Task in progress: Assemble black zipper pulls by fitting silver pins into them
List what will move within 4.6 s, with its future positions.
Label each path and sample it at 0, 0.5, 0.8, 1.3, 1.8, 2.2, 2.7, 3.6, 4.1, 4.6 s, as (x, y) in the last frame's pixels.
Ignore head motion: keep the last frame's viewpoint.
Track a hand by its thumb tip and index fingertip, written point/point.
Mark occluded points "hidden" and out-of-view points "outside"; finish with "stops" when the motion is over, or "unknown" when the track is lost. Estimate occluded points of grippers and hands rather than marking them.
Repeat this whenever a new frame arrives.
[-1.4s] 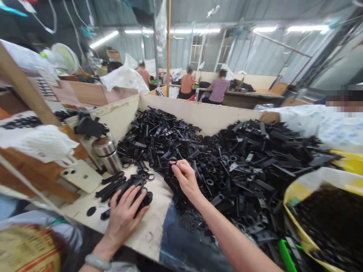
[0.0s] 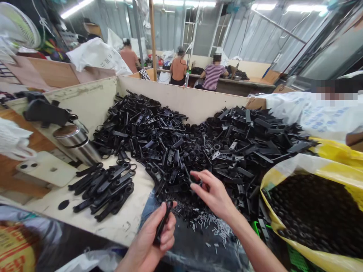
black plastic zipper pull with ring end: (163, 224) (170, 248) (174, 242) (177, 256) (182, 263) (184, 265) (169, 240) (164, 251) (154, 247) (169, 222)
small round black insert: (195, 179) (182, 230) (183, 236) (181, 249) (185, 258) (188, 260) (174, 233) (169, 241) (159, 237) (173, 217)
thin silver pin: hidden hidden hidden outside (198, 261) (197, 243) (196, 226) (186, 232) (183, 226) (180, 221)
left hand: (169, 204)/(176, 207) (174, 225)/(184, 235) (181, 238)/(186, 235) (186, 255)/(189, 241) (187, 267)/(192, 250) (186, 270)/(191, 249) (172, 246)/(175, 228) (168, 247)/(168, 239) (165, 244)/(165, 239) (164, 224)/(169, 226)
right hand: (192, 185)/(187, 176) (186, 236)/(179, 225) (188, 236)/(179, 231) (190, 260)/(178, 243) (193, 261)/(186, 261) (194, 260)/(189, 240) (176, 232)/(172, 220) (171, 242)/(163, 232) (178, 242)/(173, 232) (182, 220)/(178, 224)

